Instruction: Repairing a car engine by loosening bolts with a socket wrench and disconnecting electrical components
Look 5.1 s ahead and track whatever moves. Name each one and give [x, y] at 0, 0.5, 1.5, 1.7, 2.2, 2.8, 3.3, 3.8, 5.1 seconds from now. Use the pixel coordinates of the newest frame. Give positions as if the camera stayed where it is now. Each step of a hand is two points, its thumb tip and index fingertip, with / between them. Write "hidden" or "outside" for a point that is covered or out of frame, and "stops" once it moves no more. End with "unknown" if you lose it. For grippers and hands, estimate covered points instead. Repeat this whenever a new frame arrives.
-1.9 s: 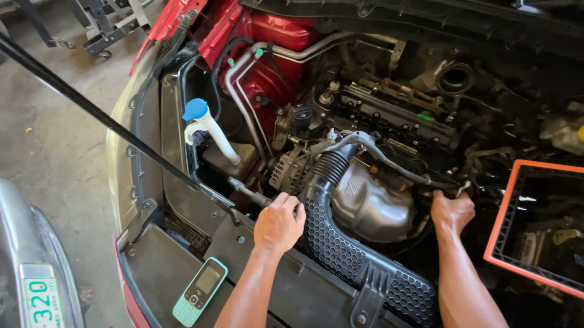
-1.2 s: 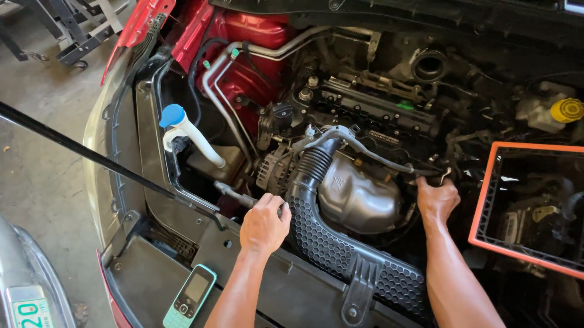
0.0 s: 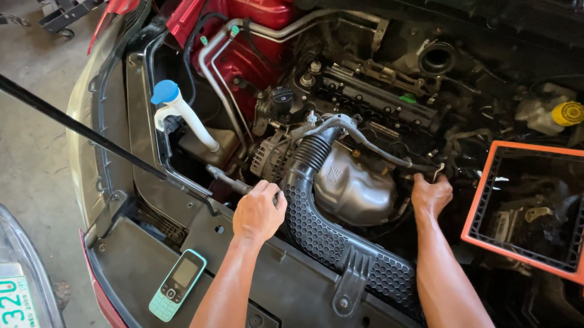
left hand: [281, 196]/[278, 195] [280, 195]/[278, 194] [280, 195]/[278, 194] [279, 195]/[279, 194] [281, 195]/[279, 193] [285, 194]/[283, 193] [286, 194]/[284, 195] [286, 192]/[285, 190] [354, 166]/[352, 164]
right hand: [419, 173]/[429, 175] [418, 171]/[429, 177] [418, 170]/[428, 176] [419, 171]/[428, 174] [418, 172]/[430, 175] outside/[399, 324] [432, 286]/[438, 285] [427, 140]/[426, 135] [430, 141]/[429, 135]

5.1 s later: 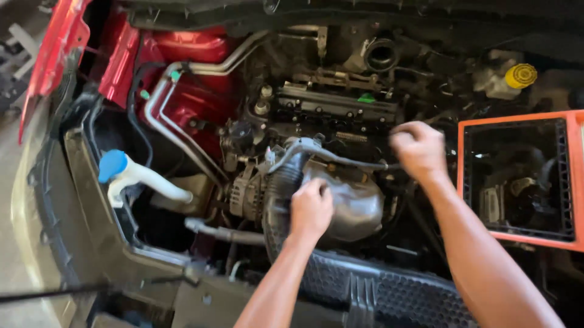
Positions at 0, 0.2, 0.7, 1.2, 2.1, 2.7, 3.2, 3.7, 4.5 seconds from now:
small dark bolts: hidden hidden hidden hidden [352, 198] [352, 205] [367, 200] [371, 198] [365, 201]
left hand: [324, 190]/[322, 187] [328, 158]/[330, 162] [330, 160]/[334, 157] [331, 161]/[333, 157] [338, 159]/[333, 157] [331, 150]/[337, 162] [335, 155]/[329, 161] [331, 155]/[330, 158] [328, 152]/[334, 161]
right hand: [393, 146]/[390, 140] [365, 162]/[368, 155] [368, 164]/[369, 159] [371, 162]/[374, 157] [349, 189]/[343, 192] [343, 195]/[336, 198] [354, 189]/[350, 186] [357, 188]/[353, 184] [355, 188]/[348, 183]

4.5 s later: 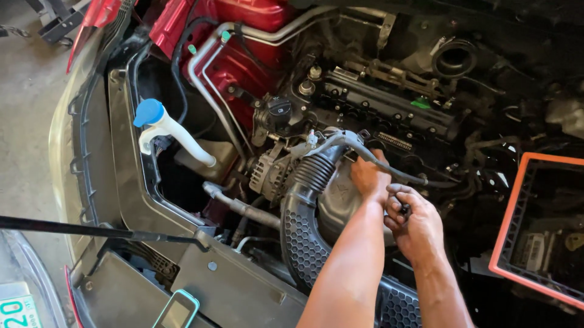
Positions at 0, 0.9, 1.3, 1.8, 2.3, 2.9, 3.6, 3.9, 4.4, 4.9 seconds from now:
small dark bolts: [405, 209] [407, 207] [408, 207] [407, 205] [403, 200] [397, 208] [391, 205] [389, 203] stops
left hand: [372, 149]/[376, 160] [370, 152]/[371, 160] [372, 152]/[371, 160] [377, 146]/[369, 159] [374, 149]/[370, 154] [302, 151]/[308, 161] [263, 112]/[261, 111] [293, 129]/[287, 132] [292, 124]/[291, 136] [289, 122]/[288, 129]
right hand: [396, 193]/[390, 185] [400, 191]/[393, 183] [400, 191]/[394, 183] [399, 189]/[393, 181] [399, 185]/[392, 178] [392, 182]/[390, 203] [391, 181]/[388, 205] [389, 180]/[386, 205] [387, 180]/[383, 205] [385, 185]/[378, 205]

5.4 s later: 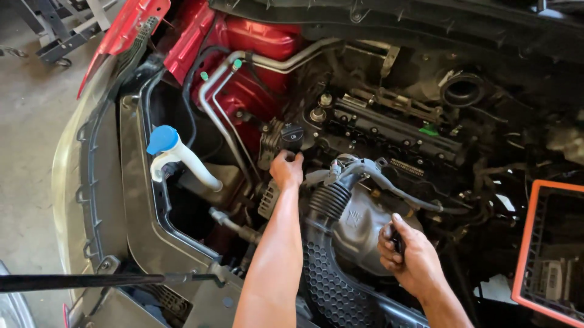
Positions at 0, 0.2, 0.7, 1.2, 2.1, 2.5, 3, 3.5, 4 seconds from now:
small dark bolts: [397, 240] [397, 241] [376, 246] [380, 256] [413, 230] stops
left hand: [299, 154]/[296, 159] [298, 153]/[296, 159] [408, 260]/[399, 254] [306, 158]/[303, 157] [325, 144]/[321, 146] [318, 147]/[322, 146] stops
right hand: [395, 215]/[387, 236] [396, 215]/[388, 236] [388, 222]/[378, 239] [373, 232]/[378, 253] [407, 207]/[408, 228] stops

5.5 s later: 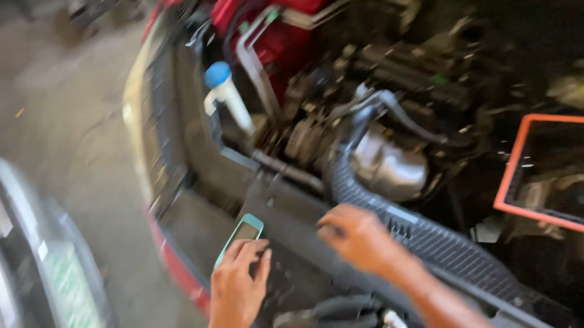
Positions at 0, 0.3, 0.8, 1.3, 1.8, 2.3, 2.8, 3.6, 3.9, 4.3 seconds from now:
L-shaped metal socket wrench: hidden hidden hidden hidden hidden hidden outside [373, 81] [420, 58] [399, 77]
black ribbed air intake duct: [345, 150] [345, 150] [342, 145] [344, 151] [357, 150] stops
thin gray rubber hose: [411, 126] [411, 126] [405, 159] [401, 171] stops
left hand: [270, 252]/[270, 243] [366, 78]/[371, 76] [382, 143]/[382, 139] [380, 119]/[369, 106] [377, 111]/[375, 122] [353, 125]/[343, 127] [358, 133]/[352, 135] [354, 119]/[347, 119] stops
right hand: [324, 229]/[324, 223] [437, 105]/[433, 101] [387, 92]/[396, 93] [384, 94]/[399, 88] [390, 88]/[400, 85] [435, 158]/[442, 154] outside [368, 88]/[372, 82] [409, 63]/[414, 61] [391, 81]/[395, 81]

